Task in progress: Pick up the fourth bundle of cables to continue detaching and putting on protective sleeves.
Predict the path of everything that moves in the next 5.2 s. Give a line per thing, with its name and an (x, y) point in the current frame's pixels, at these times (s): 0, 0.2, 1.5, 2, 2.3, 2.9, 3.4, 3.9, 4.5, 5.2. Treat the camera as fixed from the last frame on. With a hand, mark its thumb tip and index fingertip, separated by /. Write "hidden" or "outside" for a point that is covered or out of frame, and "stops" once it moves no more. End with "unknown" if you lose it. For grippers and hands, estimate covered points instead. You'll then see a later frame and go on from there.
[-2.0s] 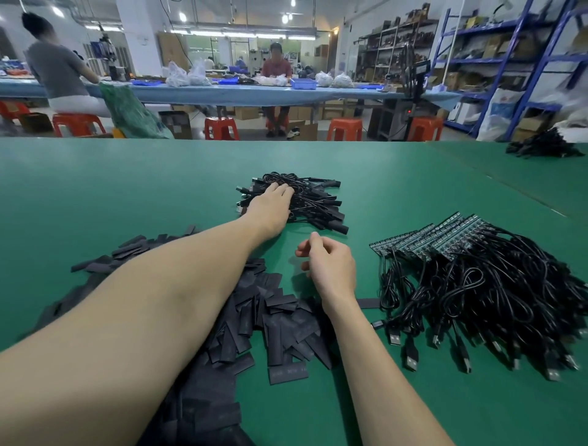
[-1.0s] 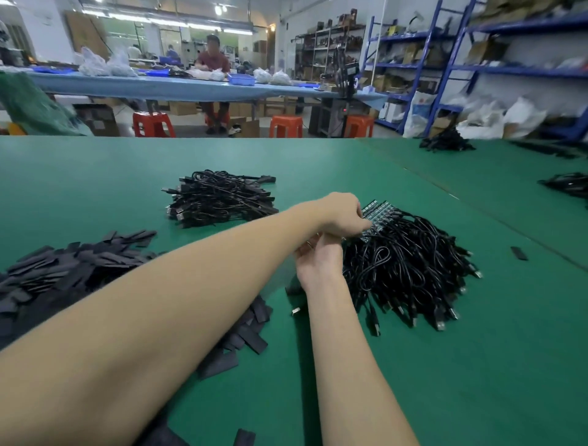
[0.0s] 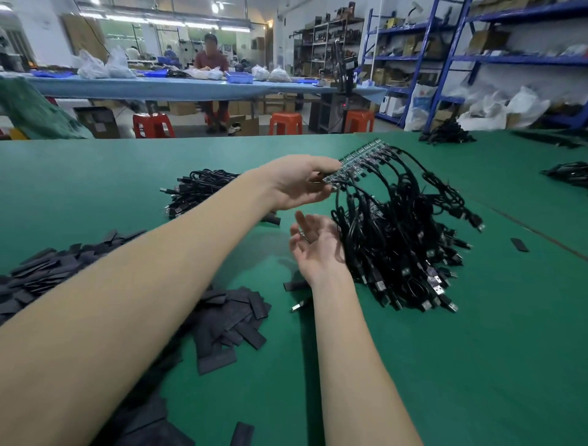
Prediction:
bundle of black USB cables on a circuit board strip: (381, 198) (347, 196) (171, 316) (168, 327) (187, 327) (177, 330) (179, 331) (172, 336) (182, 344) (182, 344)
black USB cable with small circuit board: hidden hidden hidden hidden hidden hidden (242, 321) (241, 320) (236, 308) (231, 313)
left hand: (339, 171)/(340, 173) (302, 160)/(301, 164) (148, 251)/(160, 250) (190, 201)/(193, 237) (196, 206)/(184, 249) (205, 221)/(201, 248) (209, 228)/(209, 242) (208, 228)/(213, 242) (208, 252)/(201, 240) (204, 256)/(198, 246)
right hand: (313, 220)/(305, 218) (299, 216)/(298, 206) (229, 279)/(210, 276) (211, 295)/(195, 283) (206, 266)/(204, 263) (202, 244)/(204, 245) (207, 246)/(206, 243) (206, 233)/(216, 233) (203, 228)/(206, 235) (248, 278)/(252, 275)

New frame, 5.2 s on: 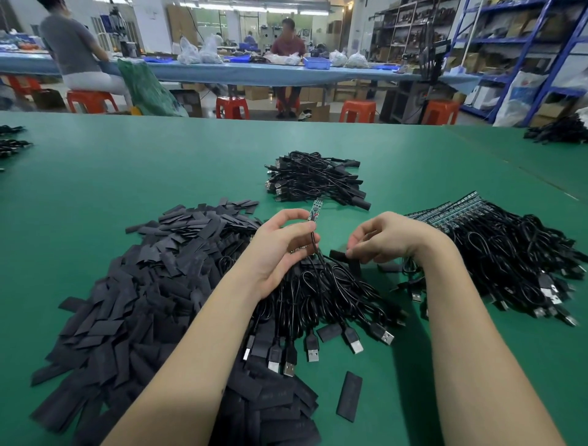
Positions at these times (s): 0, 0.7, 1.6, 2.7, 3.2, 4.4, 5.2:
black protective sleeve: (340, 257) (324, 210) (335, 195) (339, 204) (340, 211) (337, 210) (328, 212)
left hand: (315, 227)/(312, 217) (314, 224)/(314, 217) (314, 227)/(315, 220) (323, 230)/(317, 222) (328, 235)/(329, 228) (327, 233)/(327, 230) (323, 232)/(323, 231)
right hand: (347, 254)/(351, 252) (324, 204)/(318, 193) (337, 200)/(332, 188) (337, 209)/(331, 204) (340, 206)/(334, 205) (334, 212)/(327, 212) (326, 213)/(319, 213)

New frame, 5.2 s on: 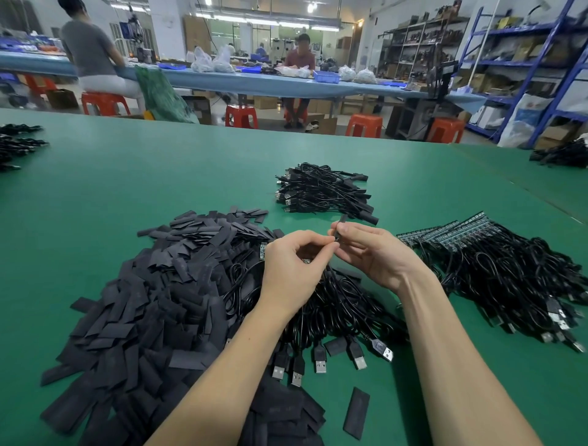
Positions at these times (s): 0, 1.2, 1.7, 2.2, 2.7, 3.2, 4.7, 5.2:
black USB cable with small circuit board: (347, 294) (345, 292) (345, 291) (343, 291) (342, 293) (342, 293) (328, 206) (334, 204)
black protective sleeve: (340, 226) (331, 227) (331, 227) (330, 226) (324, 225) (323, 224) (367, 218) (372, 218)
left hand: (334, 245)/(334, 244) (329, 240)/(324, 234) (329, 240)/(324, 234) (326, 238)/(324, 235) (324, 237)/(319, 236) (322, 236)/(319, 235) (305, 216)/(313, 212) (321, 216)/(320, 219)
right hand: (338, 227)/(331, 226) (333, 216)/(329, 201) (334, 216)/(332, 207) (334, 215)/(330, 210) (325, 213)/(323, 208) (323, 212)/(323, 205) (346, 221)/(339, 227) (331, 242)/(329, 250)

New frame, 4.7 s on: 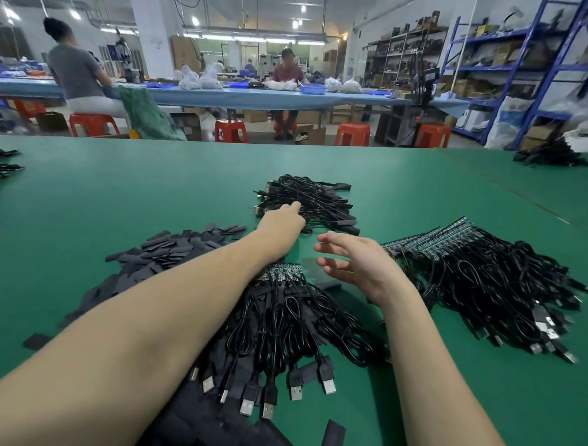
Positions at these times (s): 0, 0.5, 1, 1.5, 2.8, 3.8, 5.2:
bundle of black USB cables on a circuit board strip: (274, 324) (274, 324) (268, 317) (258, 320) (268, 331) stops
black protective sleeve: hidden hidden hidden hidden (328, 279) (331, 215) (323, 233)
left hand: (284, 230)/(293, 226) (298, 230)/(298, 233) (293, 228)/(276, 254) (291, 235)/(294, 246) (315, 254)/(307, 244) (313, 255)/(312, 245) (312, 258)/(296, 252)
right hand: (322, 235)/(316, 241) (309, 257)/(307, 265) (296, 246)/(296, 246) (295, 242)/(290, 242) (321, 279)/(310, 273) (332, 218)/(328, 207) (321, 236)/(312, 225)

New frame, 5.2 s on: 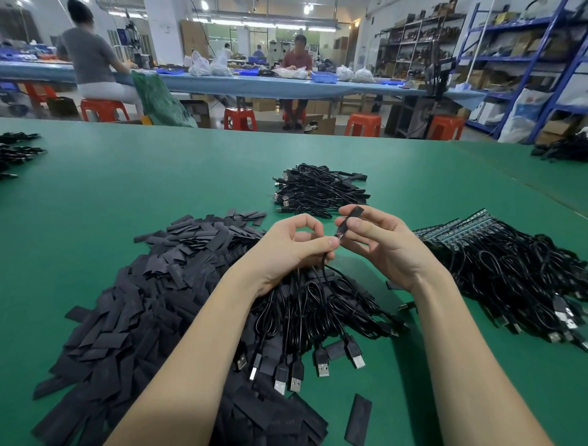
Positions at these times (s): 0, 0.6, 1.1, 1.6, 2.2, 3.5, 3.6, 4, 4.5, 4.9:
black protective sleeve: (350, 220) (351, 220) (353, 219) (349, 219) (337, 222) stops
left hand: (337, 244)/(322, 238) (343, 237)/(338, 237) (341, 238)/(337, 238) (342, 239)/(337, 234) (336, 234)/(331, 229) stops
right hand: (348, 223)/(339, 212) (347, 218)/(341, 217) (349, 223)/(340, 217) (350, 218)/(340, 214) (338, 212)/(336, 198) (339, 213)/(340, 204) stops

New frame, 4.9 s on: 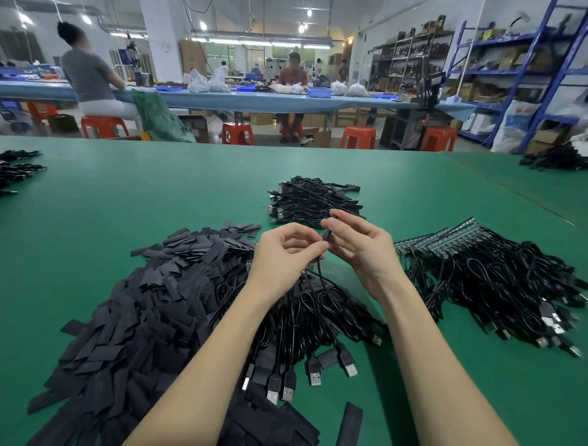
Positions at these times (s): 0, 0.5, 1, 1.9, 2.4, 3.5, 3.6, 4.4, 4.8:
bundle of black USB cables on a circuit board strip: (288, 320) (288, 320) (288, 320) (288, 320) (288, 320) (273, 312) stops
black USB cable with small circuit board: (338, 303) (336, 280) (344, 219) (326, 225) (322, 227) stops
black protective sleeve: (327, 235) (335, 202) hidden hidden hidden hidden hidden hidden hidden
left hand: (326, 246)/(321, 242) (332, 216)/(328, 215) (341, 221)/(339, 207) (306, 232)/(304, 223) (289, 222)/(290, 230) (294, 245)/(303, 245) (293, 244)/(303, 244) (298, 250)/(305, 246) (300, 250)/(304, 243)
right hand: (325, 224)/(328, 214) (316, 256)/(310, 253) (357, 213)/(353, 208) (338, 230)/(331, 229) (328, 238)/(323, 240) (303, 250)/(304, 245) (305, 250)/(304, 244) (309, 252)/(305, 246) (310, 242)/(307, 239)

